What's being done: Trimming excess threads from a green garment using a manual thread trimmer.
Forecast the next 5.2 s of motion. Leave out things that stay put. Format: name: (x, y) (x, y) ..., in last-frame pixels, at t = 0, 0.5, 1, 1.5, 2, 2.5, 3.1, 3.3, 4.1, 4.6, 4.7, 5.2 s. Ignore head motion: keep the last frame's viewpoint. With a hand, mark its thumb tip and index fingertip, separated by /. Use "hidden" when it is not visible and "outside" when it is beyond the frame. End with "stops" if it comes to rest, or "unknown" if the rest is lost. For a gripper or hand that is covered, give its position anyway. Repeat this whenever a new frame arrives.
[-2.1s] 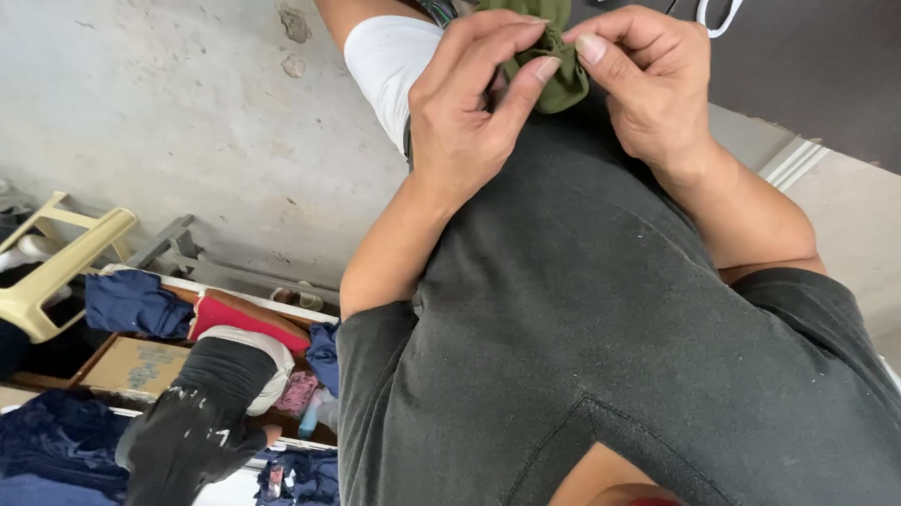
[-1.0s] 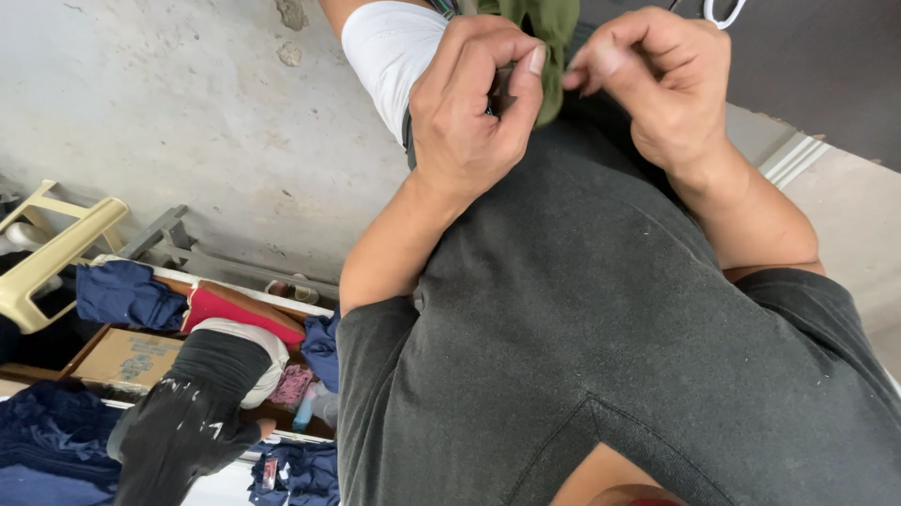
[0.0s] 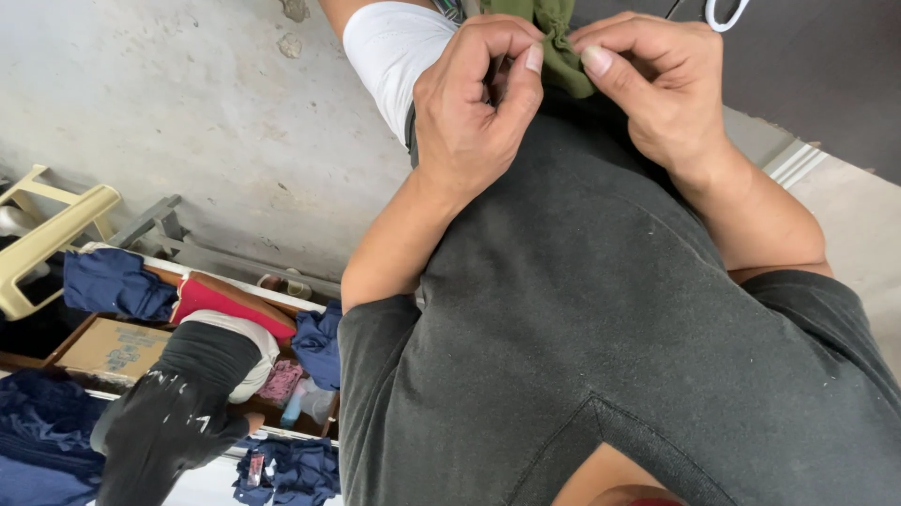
green garment: (560, 45) (580, 42) (579, 33) (575, 33) (588, 39) (569, 18) (574, 27) (575, 26) (581, 46) (582, 30) (593, 36) (558, 4)
metal thread trimmer: (493, 84) (503, 97) (503, 79) (456, 33) (514, 54) (528, 79) (535, 78) (534, 78) (517, 60) (552, 54) (559, 53) (592, 48)
left hand: (526, 53)/(532, 55) (549, 42)/(545, 19) (561, 37)/(567, 24) outside (554, 25)/(555, 43) (552, 44)/(553, 46) (562, 46)/(558, 46) (563, 45)/(556, 47) (555, 34)/(550, 46) (552, 71)/outside (600, 90)/(588, 8) (592, 68)/outside
right hand: (585, 50)/(574, 50) (617, 19)/(596, 38) (585, 49)/(578, 44) (637, 14)/(602, 20) (650, 28)/outside (592, 36)/(593, 43) (586, 35)/(596, 52) (588, 36)/(595, 52) (601, 21)/(597, 40) outside/(624, 22) outside/(618, 17) (618, 1)/(614, 12)

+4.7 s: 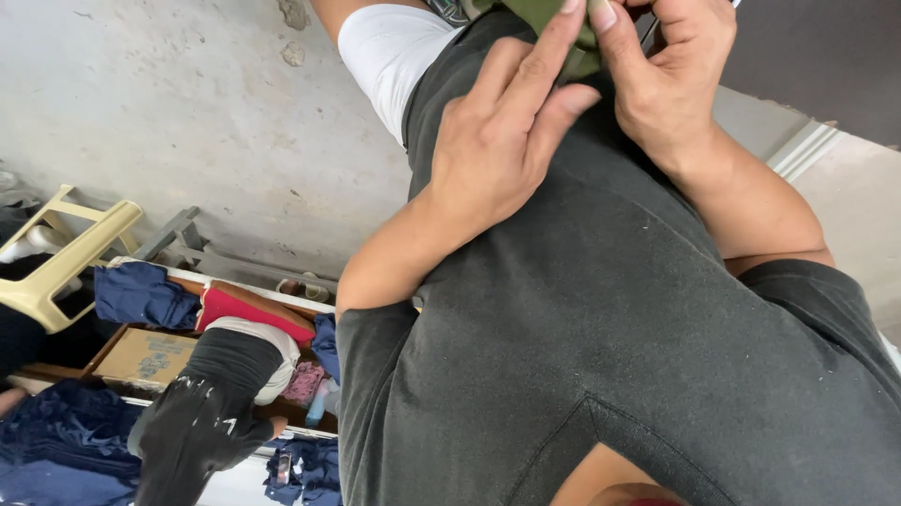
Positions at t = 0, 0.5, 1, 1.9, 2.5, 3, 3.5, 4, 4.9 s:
green garment: (577, 39) (539, 10) (540, 9) (549, 7) (554, 11) (547, 9) stops
metal thread trimmer: (543, 61) (576, 52) (576, 46) (580, 37) (582, 35) (577, 44) (578, 31) (572, 61) (580, 41)
left hand: (588, 93)/(569, 14) (579, 71)/(562, 0) (579, 70)/outside (574, 65)/(578, 4) (564, 62)/(582, 13) (571, 75)/(569, 14) (570, 63)/(574, 10) (576, 82)/(566, 17) (571, 73)/(572, 13)
right hand: outside/(603, 17) (600, 5)/(598, 14) (603, 9)/(596, 24) (609, 10)/(604, 33) (610, 21)/(601, 43) (606, 18)/(599, 33) (605, 21)/(598, 40) (614, 10)/(598, 20) (602, 20)/(599, 37)

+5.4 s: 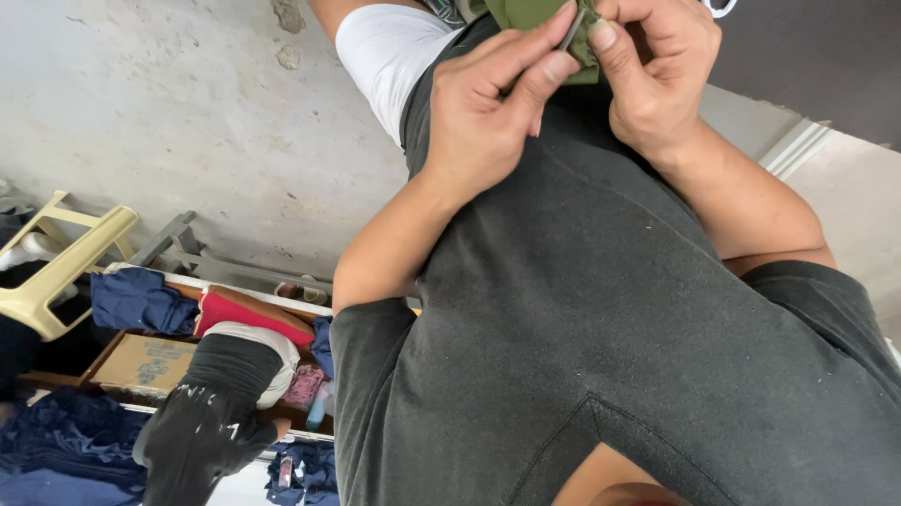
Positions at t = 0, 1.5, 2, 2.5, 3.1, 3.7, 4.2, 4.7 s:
green garment: (546, 17) (566, 62) (570, 58) (546, 19) (565, 44) (558, 34) (566, 52) (549, 47)
metal thread trimmer: (572, 32) (507, 57) (523, 85) (546, 82) (529, 85) (539, 69) (509, 67) (473, 55)
left hand: (563, 60)/(568, 11) (547, 35)/(535, 46) (542, 43)/(545, 22) (544, 51)/(540, 38) (531, 51)/(539, 29) (548, 51)/(523, 32) (534, 42)/(526, 33) (507, 26)/(505, 28)
right hand: (600, 20)/(592, 36) (591, 21)/(592, 41) (596, 16)/(592, 41) (581, 22)/(581, 41) (587, 10)/(585, 44) (583, 19)/(582, 43) (587, 11)/(578, 40) (589, 6)/(582, 36)

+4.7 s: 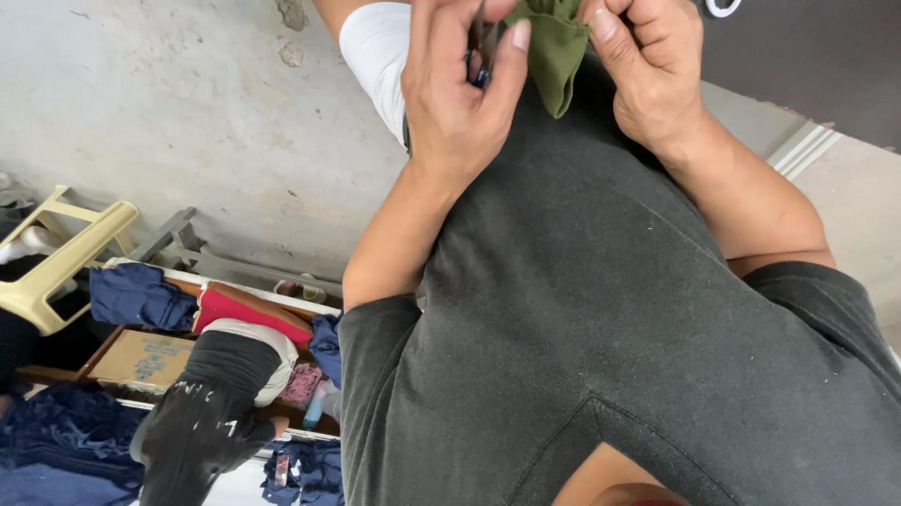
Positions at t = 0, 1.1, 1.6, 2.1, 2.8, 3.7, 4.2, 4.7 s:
green garment: (556, 49) (562, 28) (547, 53) (549, 65) (532, 74) (559, 91) (568, 83) (560, 88)
metal thread trimmer: (480, 56) (511, 51) (485, 47) (466, 67) (456, 50) (484, 79) (339, 64) (492, 85)
left hand: (515, 28)/(512, 30) (534, 48)/(531, 67) (525, 55)/(525, 73) (518, 50)/(512, 15) (487, 28)/(487, 49) (529, 65)/(538, 80) (363, 30)/(369, 73) (531, 77)/(528, 94)

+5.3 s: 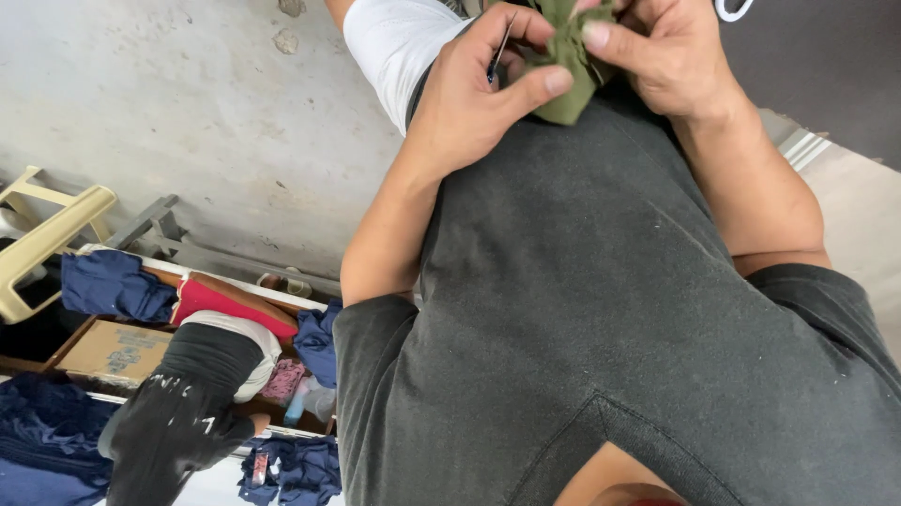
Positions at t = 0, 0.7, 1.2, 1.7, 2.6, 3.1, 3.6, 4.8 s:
green garment: (573, 59) (571, 49) (566, 53) (559, 35) (562, 25) (559, 40) (568, 26) outside
metal thread trimmer: (498, 53) (509, 57) (499, 66) (505, 69) (512, 59) (518, 50) (534, 57) hidden
left hand: (561, 71)/(551, 41) (560, 49)/(561, 43) (543, 52)/(557, 46) (550, 48)/(558, 50) (559, 46)/(554, 57) (547, 29)/(548, 49) (547, 39)/(549, 36) (414, 89)/(414, 94)
right hand: (587, 29)/(579, 18) (599, 29)/(585, 37) (601, 17)/(579, 26) (579, 49)/(590, 35) (569, 36)/(578, 39) (565, 37)/(577, 41) (565, 27)/(578, 34) (438, 78)/(448, 88)

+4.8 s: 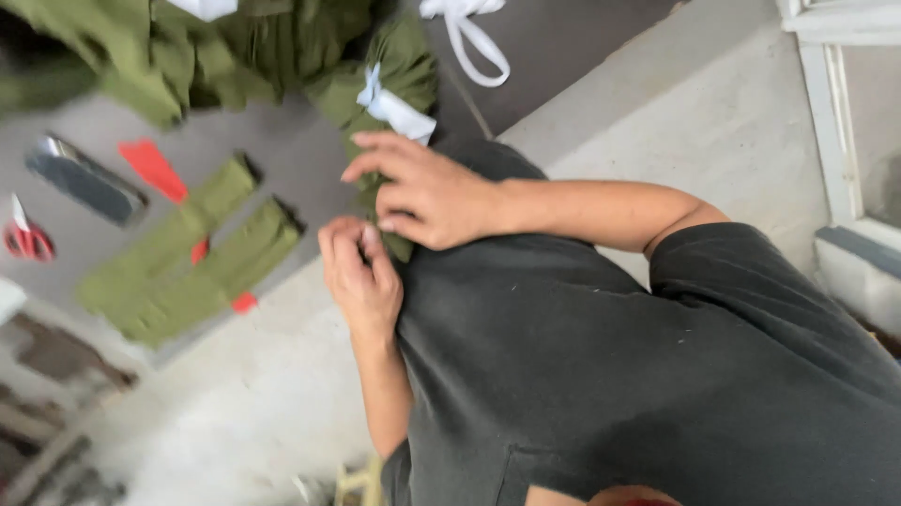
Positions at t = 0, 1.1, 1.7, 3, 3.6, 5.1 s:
green garment: (377, 110) (435, 100) (435, 106) (446, 109) (445, 111) (468, 118)
metal thread trimmer: hidden (476, 133) (470, 135) (466, 127) (467, 134) (411, 139)
left hand: (366, 232)/(370, 232) (481, 156)/(455, 107) (478, 154)/(449, 107) (460, 150)/(462, 115) (466, 157)/(461, 122) (438, 128)/(437, 135)
right hand: (382, 218)/(394, 219) (482, 94)/(493, 102) (482, 103)/(490, 105) (482, 110)/(492, 122) (486, 112)/(496, 124) (502, 92)/(500, 89)

